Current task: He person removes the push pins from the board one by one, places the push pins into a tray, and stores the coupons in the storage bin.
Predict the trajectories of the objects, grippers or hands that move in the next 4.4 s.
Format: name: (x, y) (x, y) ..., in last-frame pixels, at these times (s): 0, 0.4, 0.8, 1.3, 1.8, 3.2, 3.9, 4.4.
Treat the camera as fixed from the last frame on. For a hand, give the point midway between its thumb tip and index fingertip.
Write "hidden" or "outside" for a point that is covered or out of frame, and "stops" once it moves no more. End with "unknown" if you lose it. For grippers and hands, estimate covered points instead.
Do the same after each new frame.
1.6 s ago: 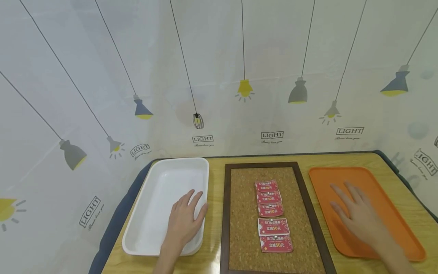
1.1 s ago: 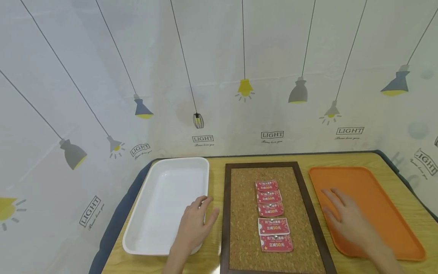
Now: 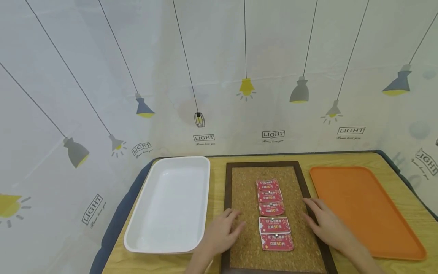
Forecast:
left hand: (244, 214) (251, 219) (255, 225) (259, 230) (260, 232) (262, 236) stops
right hand: (297, 203) (290, 207) (283, 214) (276, 222) (272, 229) (274, 231) stops

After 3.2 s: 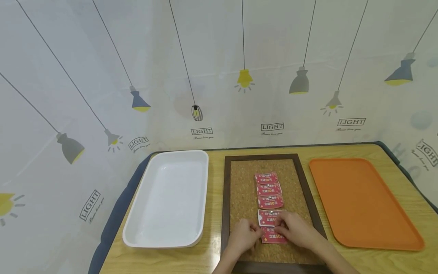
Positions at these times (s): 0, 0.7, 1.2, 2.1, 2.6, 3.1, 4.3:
red coupon: (274, 236) (274, 236) (274, 236) (274, 236) (274, 236) (275, 237) (247, 213)
metal push pin: hidden hidden hidden hidden (272, 229) (277, 226) (307, 207)
left hand: (261, 229) (261, 229) (261, 229) (261, 228) (261, 228) (261, 229) (236, 209)
right hand: (273, 225) (273, 226) (273, 226) (272, 225) (271, 224) (275, 221) (304, 204)

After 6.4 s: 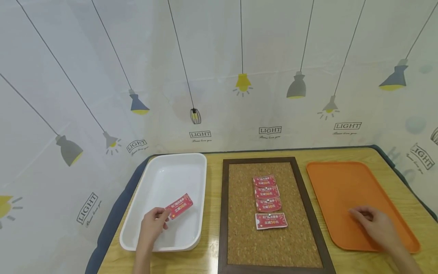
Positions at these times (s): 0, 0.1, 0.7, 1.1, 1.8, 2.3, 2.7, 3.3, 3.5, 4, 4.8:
metal push pin: (350, 211) (351, 211) (346, 212) (340, 211) stops
left hand: (171, 207) (171, 208) (170, 210) (169, 212) (168, 215) (165, 214) (163, 212) (163, 204) (165, 201) (172, 196) (198, 194)
right hand: (346, 207) (346, 207) (341, 207) (336, 207) (335, 207) (337, 206) (342, 206) (347, 203) (346, 202) (338, 197) (315, 196)

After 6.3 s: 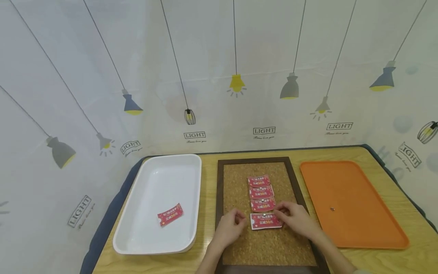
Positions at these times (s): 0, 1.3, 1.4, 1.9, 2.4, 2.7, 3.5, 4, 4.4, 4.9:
metal push pin: (264, 215) hidden hidden hidden hidden hidden hidden (263, 214) (265, 212) (277, 213)
right hand: (271, 208) (264, 211) (264, 211) (264, 212) (264, 212) (263, 212) (263, 212) (263, 210) (265, 208) (276, 207)

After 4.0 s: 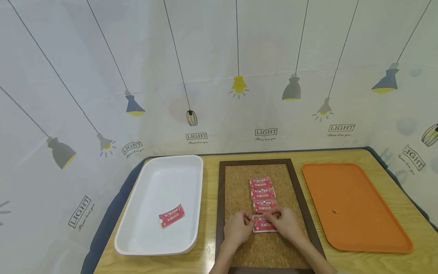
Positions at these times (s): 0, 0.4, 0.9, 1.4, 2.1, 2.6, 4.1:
red coupon with white edge: (265, 224) (266, 226) (263, 228) (254, 219) (233, 205) (211, 200) (176, 209)
metal push pin: (264, 215) (267, 214) (279, 215) (293, 209) (311, 203) (331, 205) (338, 215)
left hand: (252, 217) (252, 219) (249, 220) (240, 213) (220, 201) (200, 199) (166, 208)
right hand: (264, 212) (266, 210) (277, 209) (290, 205) (308, 200) (325, 201) (333, 211)

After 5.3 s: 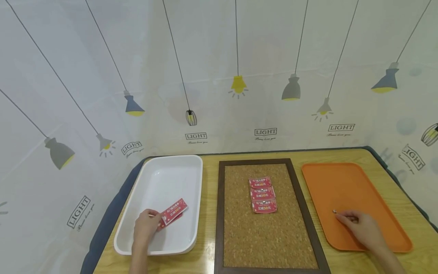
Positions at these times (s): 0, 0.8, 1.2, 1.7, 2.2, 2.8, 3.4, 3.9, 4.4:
left hand: (163, 211) (159, 207) (163, 202) (176, 199) (193, 195) (216, 196) (234, 201) (245, 203) (251, 201)
right hand: (332, 212) (342, 206) (342, 199) (331, 194) (312, 191) (295, 193) (279, 193) (265, 194) (264, 196)

